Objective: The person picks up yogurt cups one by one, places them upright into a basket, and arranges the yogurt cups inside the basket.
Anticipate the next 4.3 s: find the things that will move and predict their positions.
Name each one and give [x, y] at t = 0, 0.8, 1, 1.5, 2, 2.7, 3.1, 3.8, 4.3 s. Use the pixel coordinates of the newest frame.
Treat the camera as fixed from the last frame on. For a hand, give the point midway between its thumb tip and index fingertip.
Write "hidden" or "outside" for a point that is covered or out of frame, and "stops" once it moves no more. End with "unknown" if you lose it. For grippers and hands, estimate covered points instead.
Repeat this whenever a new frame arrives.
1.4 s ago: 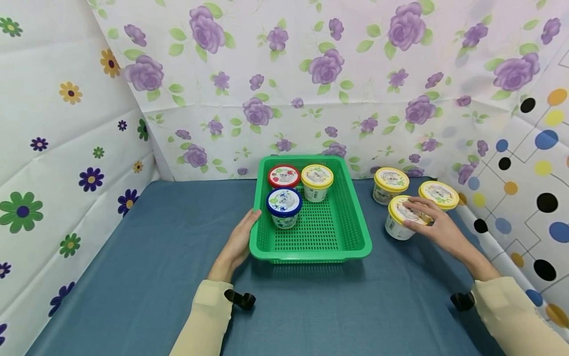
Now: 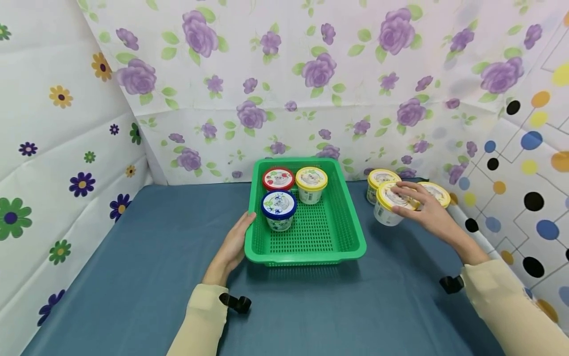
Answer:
white yogurt cup with yellow lid: [392, 204] [388, 193] [388, 190] [382, 183] [378, 181] [369, 177] [362, 174] [349, 173] [339, 177]
right hand: [385, 197] [383, 186] [382, 184] [376, 180] [371, 176] [363, 172] [355, 169] [342, 169] [332, 172]

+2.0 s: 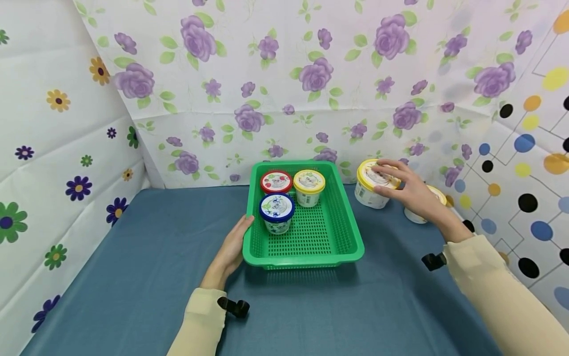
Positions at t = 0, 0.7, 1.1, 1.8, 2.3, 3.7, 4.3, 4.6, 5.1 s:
white yogurt cup with yellow lid: [375, 183] [367, 179] [359, 176] [346, 175] [337, 179] [319, 198] [317, 204] [316, 205] [314, 208]
right hand: [368, 178] [360, 175] [352, 171] [339, 172] [329, 175] [308, 188] [305, 194] [305, 196] [303, 198]

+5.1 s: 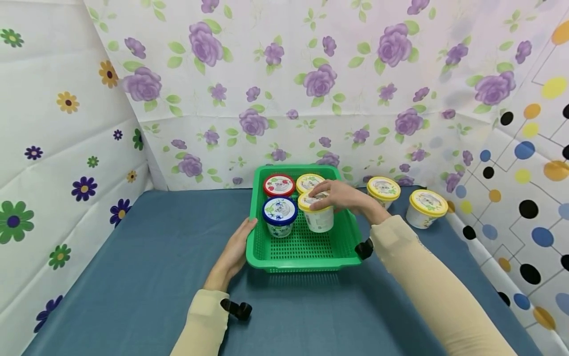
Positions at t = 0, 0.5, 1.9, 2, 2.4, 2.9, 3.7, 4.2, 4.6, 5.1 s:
right hand: [306, 201] [306, 209] [311, 213] [310, 212] [308, 211] [310, 211] [333, 185] [360, 178] [364, 178] [372, 177]

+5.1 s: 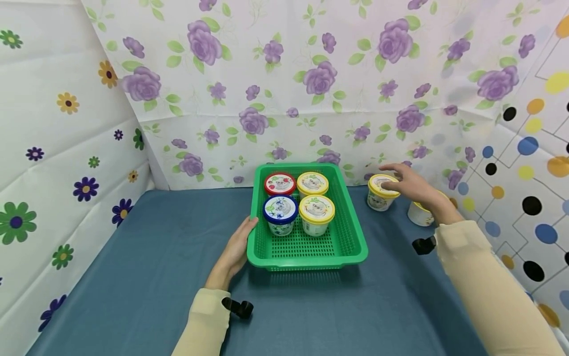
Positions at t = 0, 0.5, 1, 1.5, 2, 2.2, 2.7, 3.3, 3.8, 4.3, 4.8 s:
right hand: [373, 175] [391, 176] [413, 181] [421, 186] [422, 191] [421, 193] [419, 195] stops

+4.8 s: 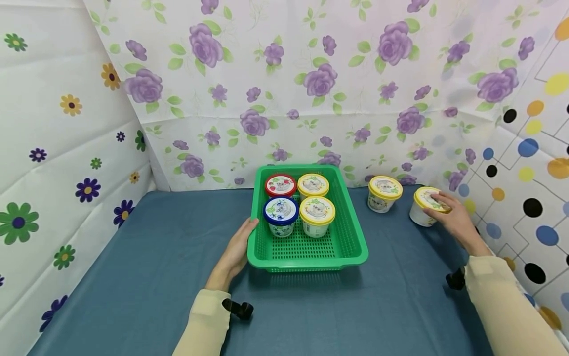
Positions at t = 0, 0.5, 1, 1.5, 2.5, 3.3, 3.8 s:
white yogurt cup with yellow lid: [429, 206] [429, 201] [429, 197] [428, 196] [421, 180] [412, 173] [402, 170]
right hand: [420, 199] [421, 195] [422, 191] [421, 189] [414, 175] [404, 170] [394, 169]

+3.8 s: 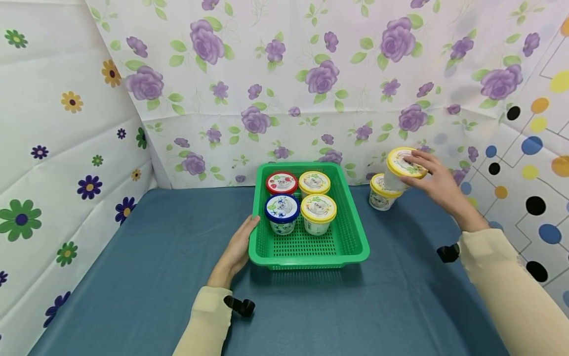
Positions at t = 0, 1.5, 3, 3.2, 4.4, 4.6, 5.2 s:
white yogurt cup with yellow lid: [404, 168] [349, 177] [301, 200] [297, 205] [284, 233] [282, 234] [281, 241]
right hand: [396, 167] [347, 176] [298, 199] [295, 203] [279, 230] [278, 234] [278, 243]

